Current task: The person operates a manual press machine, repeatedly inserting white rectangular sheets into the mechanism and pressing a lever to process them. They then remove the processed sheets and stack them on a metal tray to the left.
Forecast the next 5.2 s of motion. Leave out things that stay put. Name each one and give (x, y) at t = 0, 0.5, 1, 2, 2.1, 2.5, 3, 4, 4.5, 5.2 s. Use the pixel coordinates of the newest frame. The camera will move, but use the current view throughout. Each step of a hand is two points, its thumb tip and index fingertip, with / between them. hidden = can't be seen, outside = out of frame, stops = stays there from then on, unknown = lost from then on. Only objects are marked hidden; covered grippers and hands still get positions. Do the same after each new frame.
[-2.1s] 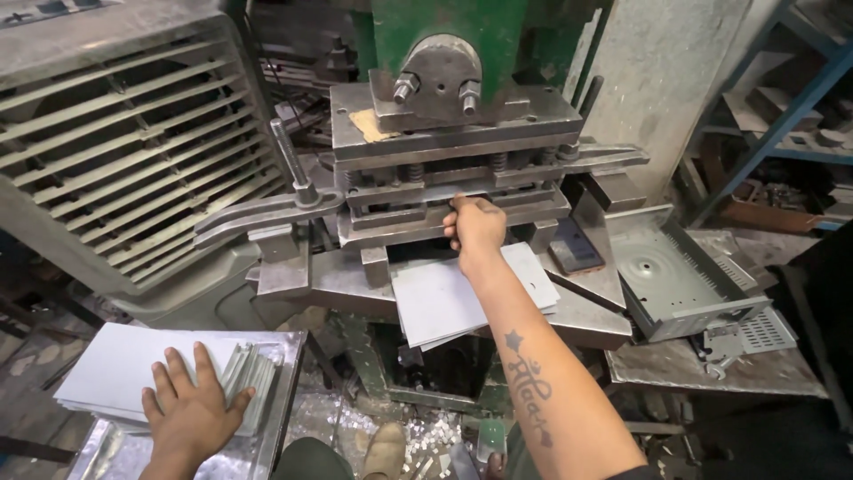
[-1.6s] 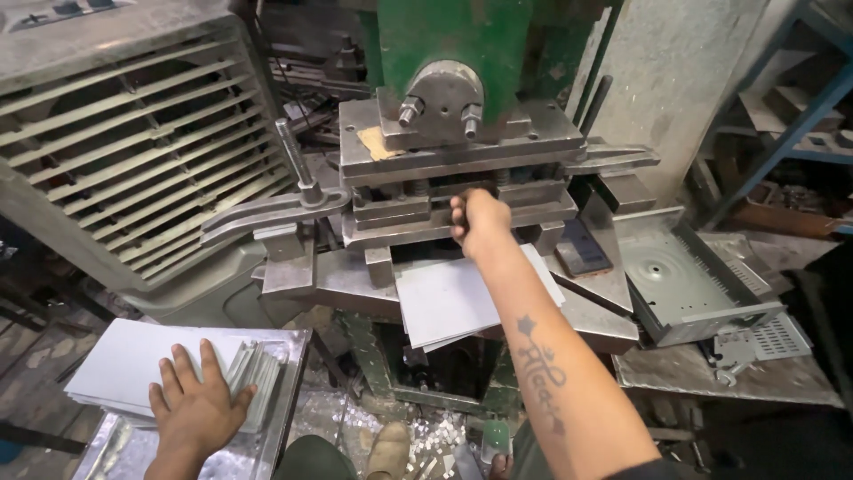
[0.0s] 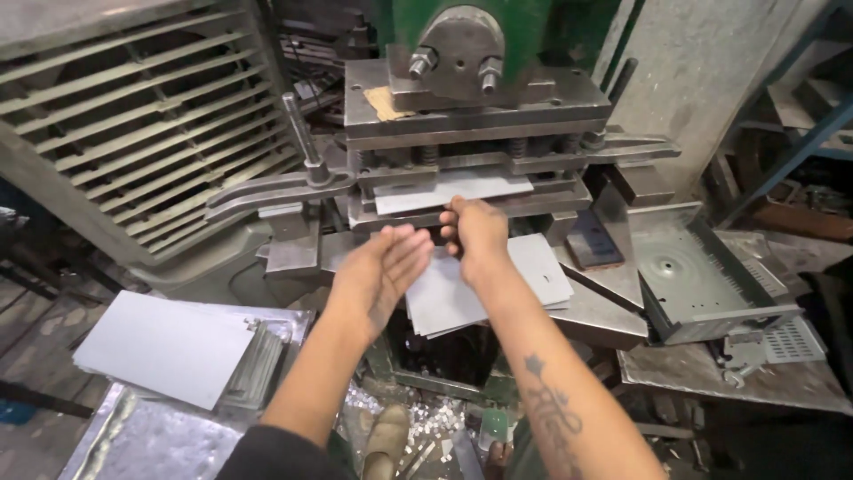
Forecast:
white rectangular metal sheet: (450, 192) (456, 178) (472, 203) (524, 284) (524, 284) (524, 284) (524, 284) (524, 284) (524, 284) hidden
white rectangular metal sheet: (165, 347) (165, 347) (169, 340) (369, 280) (429, 255) (466, 204) (461, 190) (472, 198) (477, 202) (486, 279)
white rectangular metal sheet: hidden hidden hidden (168, 351) (168, 351) (168, 351) (168, 351) (160, 346) (177, 361) (252, 284)
left hand: (383, 226)/(409, 228) (312, 284)/(328, 278) (256, 364)/(199, 336) (267, 258)/(287, 265) (336, 252)/(349, 257) (382, 204)/(391, 214) (372, 212)/(387, 218) (258, 392)/(196, 357) (232, 430)/(216, 382) (129, 324)/(149, 326)
right hand: (458, 199)/(450, 206) (473, 187)/(472, 186) (483, 182)/(472, 184) (466, 337)/(455, 328) (458, 320)/(450, 298) (458, 225)/(451, 234) (460, 204)/(451, 204) (471, 184)/(462, 189) (474, 222)/(472, 229) (454, 329)/(443, 335)

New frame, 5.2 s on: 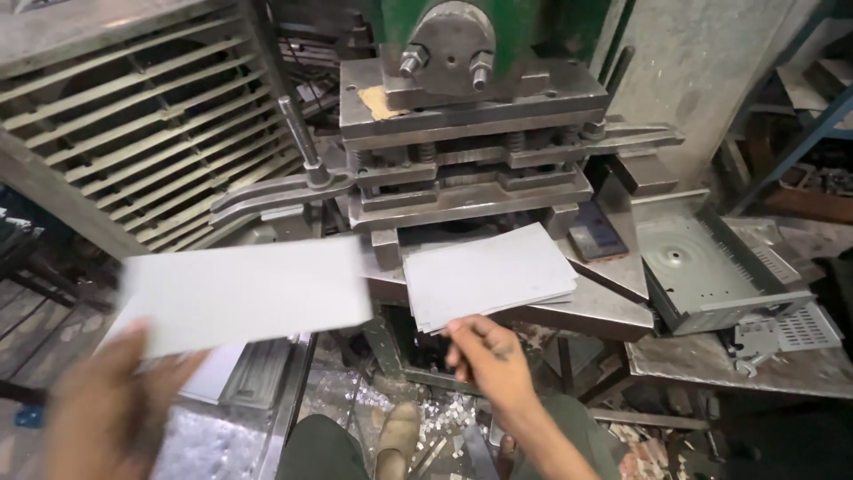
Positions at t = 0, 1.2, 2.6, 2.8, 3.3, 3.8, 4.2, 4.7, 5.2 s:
white rectangular metal sheet: (247, 293) (459, 173) (477, 267) (480, 290) (454, 295) stops
white rectangular metal sheet: (207, 371) (207, 371) (173, 364) (142, 343) (438, 240) (454, 177) (451, 182) (467, 219) (486, 261)
white rectangular metal sheet: hidden hidden hidden (198, 365) (198, 365) (198, 365) (198, 365) (171, 358) (172, 355)
left hand: (127, 339)/(148, 339) (237, 270)/(242, 275) (220, 408)/(206, 366) (107, 343)/(107, 350) (360, 241)/(365, 242) (349, 226)/(369, 229) (251, 267)/(254, 272) (249, 406)/(218, 365) (204, 390)/(194, 352)
right hand: (451, 329)/(441, 335) (468, 189)/(465, 186) (491, 300)/(488, 306) (500, 318)/(488, 322) (456, 283)/(446, 279) (441, 191)/(438, 190) (466, 192)/(464, 189) (476, 186)/(469, 187) (496, 296)/(495, 304)

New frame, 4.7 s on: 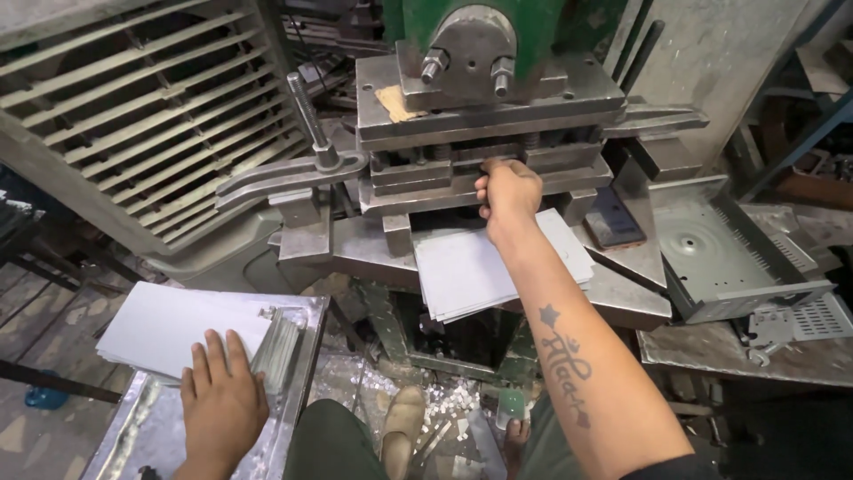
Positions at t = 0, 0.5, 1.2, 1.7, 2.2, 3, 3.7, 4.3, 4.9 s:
white rectangular metal sheet: (482, 196) (501, 240) (477, 266) (477, 266) (477, 266) (477, 266) hidden hidden hidden
white rectangular metal sheet: (183, 331) (184, 328) (478, 189) (473, 150) (469, 156) (486, 180) (482, 261) stops
white rectangular metal sheet: hidden hidden (170, 325) (170, 325) (170, 325) (140, 312) (188, 333) (67, 297) (197, 330)
left hand: (258, 379)/(227, 337) (214, 362)/(203, 325) (393, 203)/(394, 200) (302, 236)/(315, 232) (233, 306)/(194, 306) (137, 345)/(127, 324) (258, 382)/(240, 354) outside (288, 359)/(259, 325)
right hand: (493, 162)/(485, 163) (511, 277)/(510, 284) (483, 217)/(472, 223) (467, 168)/(462, 164) (484, 167)/(484, 164) (489, 201)/(487, 203) (511, 304)/(502, 324) (500, 325)/(492, 351) (486, 352)/(478, 380)

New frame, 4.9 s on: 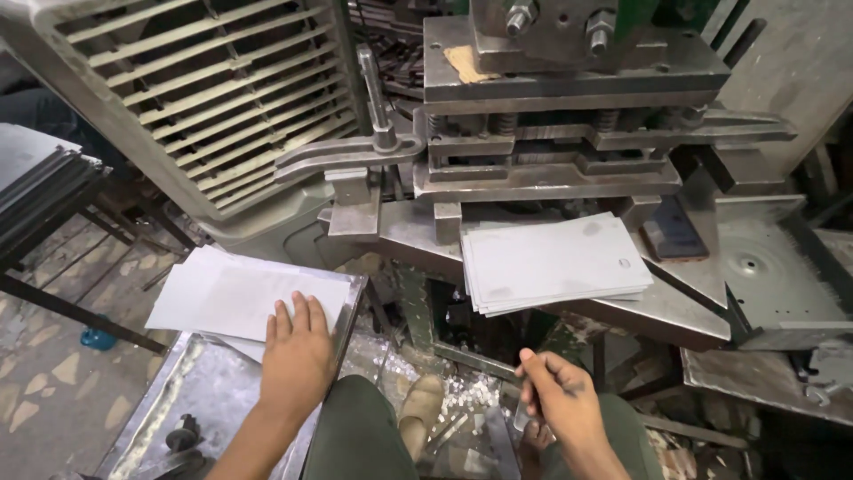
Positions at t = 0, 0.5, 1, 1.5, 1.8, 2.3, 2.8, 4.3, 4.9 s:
white rectangular metal sheet: (253, 297) (464, 227) (538, 157) (541, 145) (547, 152) (557, 166) (535, 262) stops
white rectangular metal sheet: hidden (241, 286) (241, 286) (241, 286) (241, 286) (242, 290) (503, 212) (559, 142) (589, 149)
left hand: (331, 335)/(307, 298) (365, 231)/(377, 224) (449, 168)/(465, 179) (322, 248)/(329, 243) (297, 290)/(258, 282) (254, 322)/(240, 293) (380, 226)/(392, 228) (304, 263)/(301, 266) (264, 380)/(281, 312)
right hand: (530, 354)/(519, 382) (495, 316)/(485, 294) (533, 170)/(523, 174) (559, 153)/(549, 154) (561, 153)/(549, 155) (552, 186)/(548, 188) (541, 290)/(524, 285) (557, 157)/(550, 156) (562, 162)/(554, 165)

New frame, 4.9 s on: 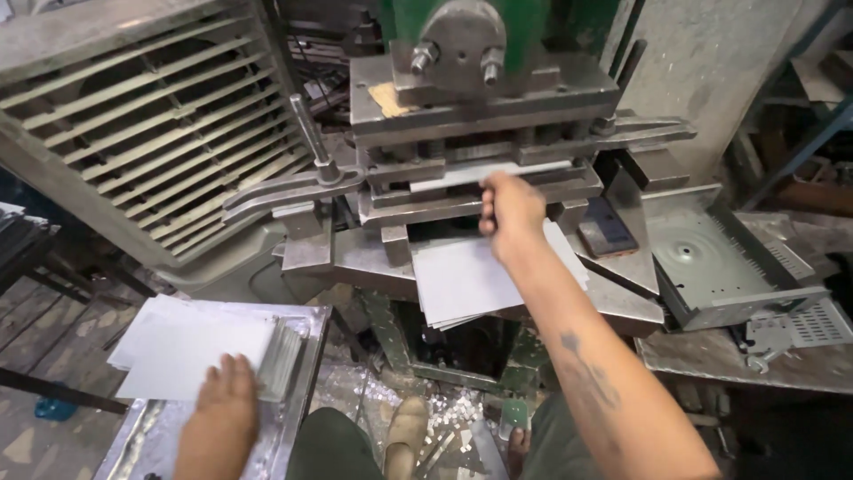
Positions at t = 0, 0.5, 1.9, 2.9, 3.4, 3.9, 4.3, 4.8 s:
white rectangular metal sheet: (485, 173) (495, 264) (495, 264) hidden hidden hidden hidden hidden
white rectangular metal sheet: (195, 359) (371, 245) (470, 171) (478, 274) stops
white rectangular metal sheet: hidden (176, 339) (185, 348) (482, 193) (465, 164) (471, 165) (477, 179) (485, 199)
white rectangular metal sheet: hidden hidden hidden (183, 338) (183, 338) (183, 338) (193, 347) (128, 313)
left hand: (229, 430)/(241, 357) (271, 276)/(287, 273) (273, 407)/(224, 363) (402, 200)/(411, 205) (303, 275)/(313, 274) (262, 335)/(211, 327) (252, 402)/(238, 368) (31, 334)/(53, 334)
right hand: (491, 180)/(484, 183) (480, 301)/(471, 304) (489, 175)/(484, 174) (478, 221)/(465, 227) (465, 177)/(462, 177) (481, 174)/(470, 176) (479, 172)/(470, 172) (488, 223)/(481, 230)

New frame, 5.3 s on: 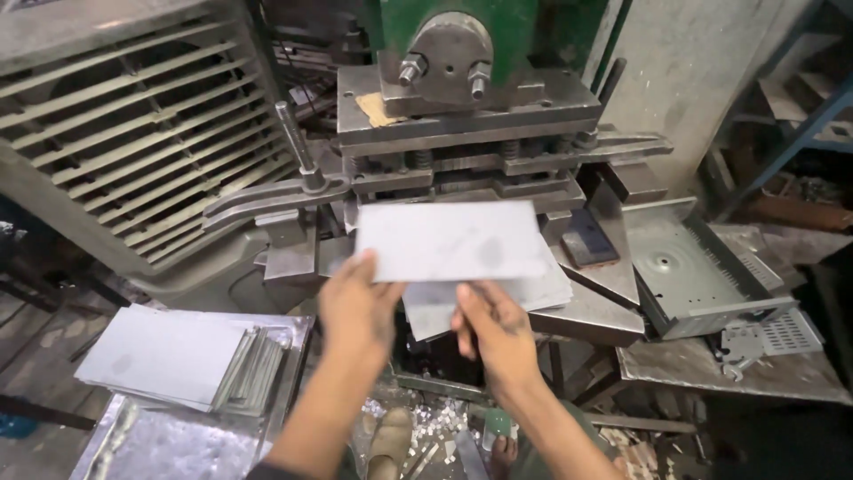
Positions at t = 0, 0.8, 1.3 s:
white rectangular metal sheet: (450, 241) (456, 179) (462, 185)
left hand: (365, 258)/(373, 252) (252, 291)/(267, 285) (248, 412)/(215, 379)
right hand: (462, 292)/(453, 279) (469, 189)/(468, 189) (477, 185)/(471, 187)

